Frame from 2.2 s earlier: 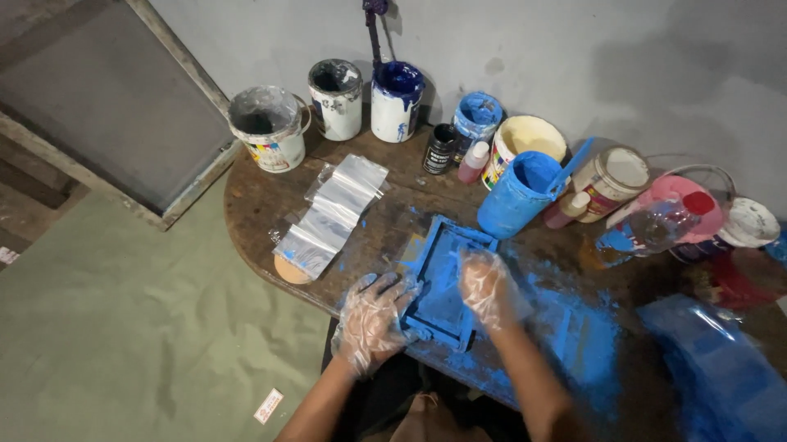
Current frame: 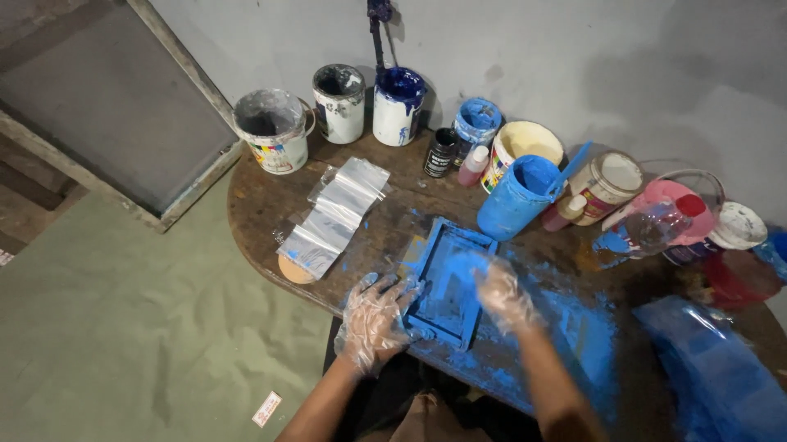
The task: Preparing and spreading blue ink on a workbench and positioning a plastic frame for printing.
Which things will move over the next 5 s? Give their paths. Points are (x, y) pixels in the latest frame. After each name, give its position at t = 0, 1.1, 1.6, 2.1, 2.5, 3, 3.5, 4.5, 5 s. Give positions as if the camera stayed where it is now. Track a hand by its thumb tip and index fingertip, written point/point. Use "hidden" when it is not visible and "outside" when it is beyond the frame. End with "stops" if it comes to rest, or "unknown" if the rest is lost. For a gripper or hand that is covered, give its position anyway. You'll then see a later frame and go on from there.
small blue screen-printing frame: (449, 282) (447, 281) (447, 282) (435, 269) (386, 245) (387, 245) (392, 247) (377, 241) (377, 241)
small blue squeegee: (466, 265) (407, 206) stops
clear plastic strip with blue printed bars: (556, 324) (556, 324) (556, 324) (547, 328) (529, 324) (523, 321) (520, 325) (537, 331) (545, 336)
left hand: (420, 335)/(417, 287) (440, 345)/(445, 322) (430, 341)/(443, 323) (416, 331)/(429, 316) (371, 302)/(386, 280) (367, 299)/(383, 281) (369, 301)/(384, 285) (382, 219)/(417, 219) (433, 252)/(438, 237)
right hand: (472, 279)/(466, 259) (503, 281)/(506, 258) (580, 346)/(589, 344) (574, 346)/(586, 347) (572, 349)/(584, 350) (570, 350)/(584, 343) (570, 349)/(586, 351) (564, 351)/(579, 335) (572, 350)/(581, 354)

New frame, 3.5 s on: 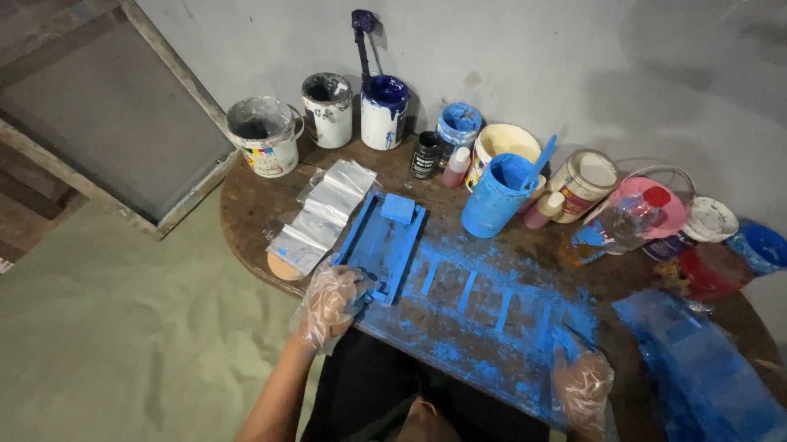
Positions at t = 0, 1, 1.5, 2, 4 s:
clear plastic strip with blue printed bars: (487, 301) (497, 302) (501, 303) (512, 301) outside
left hand: (357, 298)/(372, 282) (368, 216)/(400, 214) (420, 250)/(425, 236) (389, 237)/(406, 202) (739, 295)/(720, 300)
right hand: (557, 345)/(574, 347) (552, 346)/(566, 331) (557, 344)/(567, 349) (586, 339)/(591, 341) outside

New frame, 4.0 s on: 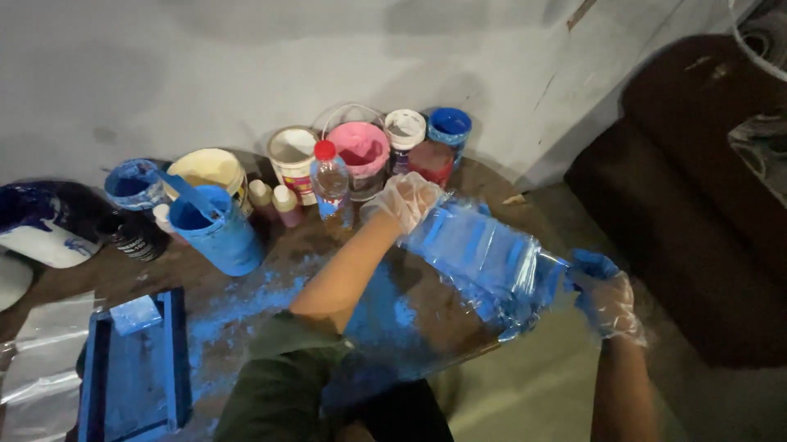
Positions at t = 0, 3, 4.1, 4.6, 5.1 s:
clear plastic strip with blue printed bars: (484, 249) hidden (391, 275) stops
clear plastic strip: (47, 368) (86, 399) (221, 333) (306, 305) (316, 297)
left hand: (450, 164)/(444, 176) outside outside (91, 312)/(124, 301) (135, 286)/(154, 278)
right hand: (569, 271)/(576, 255) (49, 368)/outside (251, 271)/(229, 249) (367, 274)/(355, 246) (376, 270)/(362, 246)

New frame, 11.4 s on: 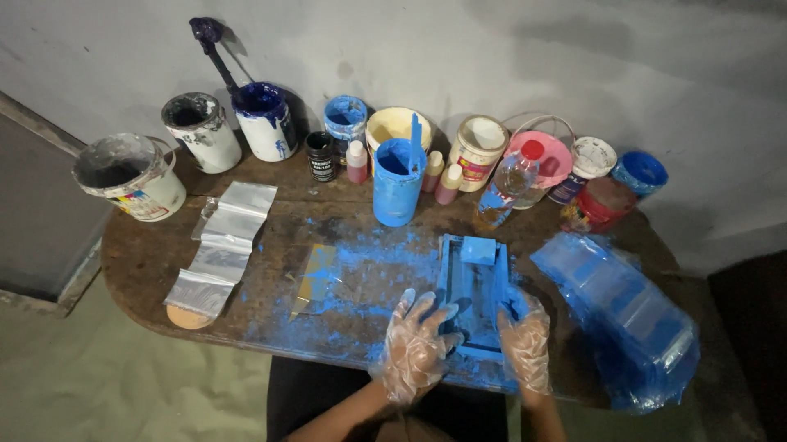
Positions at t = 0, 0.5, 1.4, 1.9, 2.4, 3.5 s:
small blue squeegee: (478, 250) (478, 250) (478, 250) (478, 250) (487, 257) (492, 269)
left hand: (461, 361)/(466, 326) (446, 340)/(442, 304) (444, 341)/(449, 309) (444, 359)/(452, 312) (443, 353)/(453, 317) (449, 361)/(455, 318)
right hand: (502, 307)/(509, 298) (503, 306)/(513, 296) (504, 310)/(508, 302) (529, 269)/(523, 268) (489, 264)/(491, 247) (492, 263)/(527, 277)

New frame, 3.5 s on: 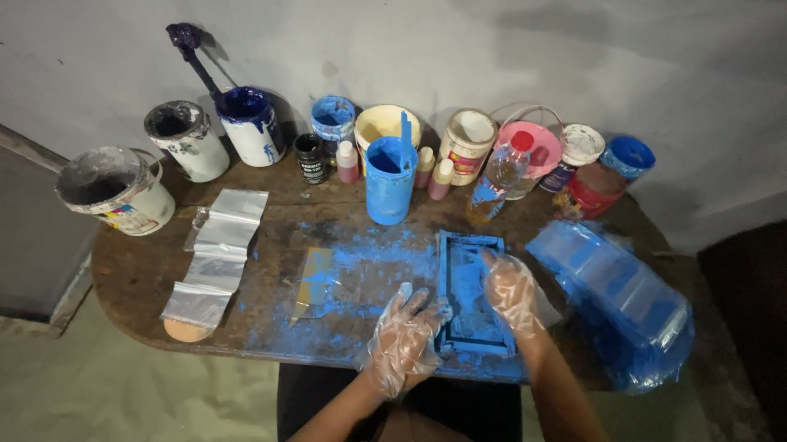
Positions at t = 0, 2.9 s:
small blue squeegee: (484, 262) (496, 276)
right hand: (484, 256)/(519, 268) (532, 309)/(507, 264)

